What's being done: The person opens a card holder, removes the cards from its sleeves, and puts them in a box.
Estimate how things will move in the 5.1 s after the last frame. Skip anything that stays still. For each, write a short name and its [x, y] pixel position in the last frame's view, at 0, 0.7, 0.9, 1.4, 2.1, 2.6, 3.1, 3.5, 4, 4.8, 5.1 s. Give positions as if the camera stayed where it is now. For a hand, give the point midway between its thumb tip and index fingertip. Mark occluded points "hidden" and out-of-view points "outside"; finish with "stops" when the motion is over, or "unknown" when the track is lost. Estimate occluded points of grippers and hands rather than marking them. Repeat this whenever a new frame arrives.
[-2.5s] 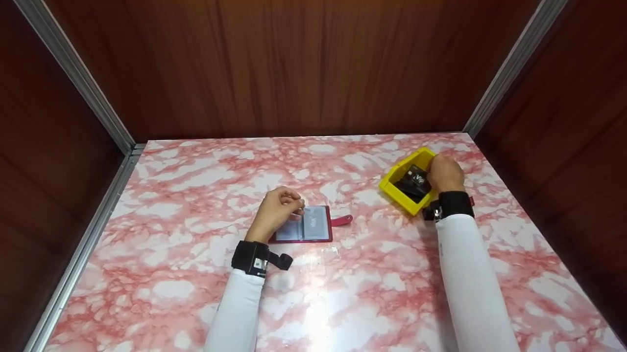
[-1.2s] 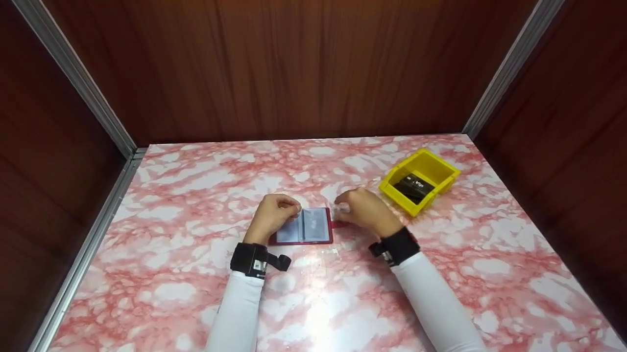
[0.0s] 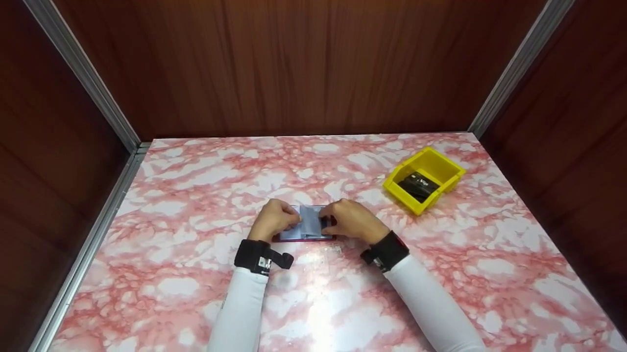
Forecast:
left hand: [304, 216] [302, 212] [298, 209] [283, 208] [300, 208] [312, 216] stops
right hand: [324, 224] [327, 213] [321, 210] [302, 222] [323, 214] [328, 220] stops

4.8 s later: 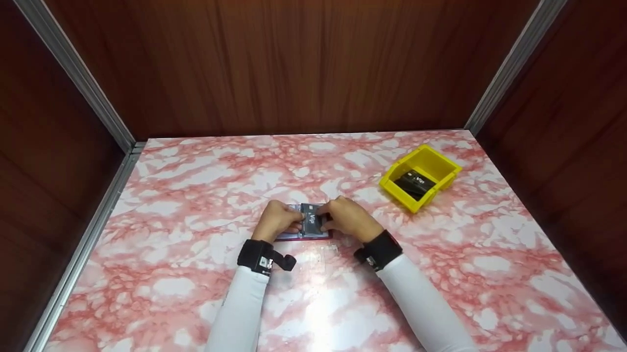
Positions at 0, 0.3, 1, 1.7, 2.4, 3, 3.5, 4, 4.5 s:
black VIP card: [312, 219] [311, 220] [310, 219] [309, 219] [308, 219] [308, 219] [307, 217] [302, 217] [295, 213]
left hand: [307, 215] [308, 214] [306, 214] [304, 214] [305, 214] [307, 214] [305, 212] [303, 210] [295, 207]

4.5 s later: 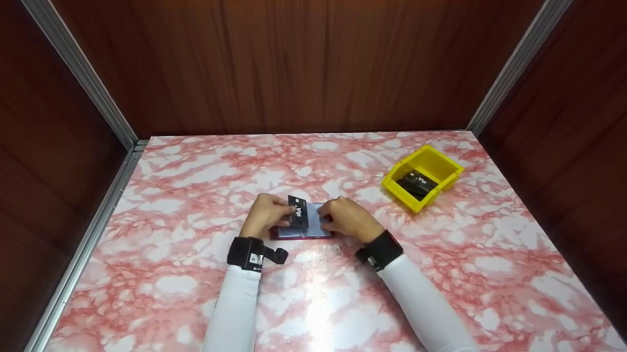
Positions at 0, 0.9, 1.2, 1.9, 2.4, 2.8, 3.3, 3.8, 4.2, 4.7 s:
black VIP card: [298, 212] [299, 208] [301, 207] [309, 207] [314, 204] [316, 201] [357, 170] [403, 157] [424, 161] [419, 175]
left hand: [298, 206] [297, 202] [299, 202] [308, 203] [313, 204] [315, 204] [314, 202] stops
right hand: [326, 220] [326, 220] [326, 220] [324, 204] [326, 198] [329, 195] [370, 167] [418, 152] [438, 156] [432, 168]

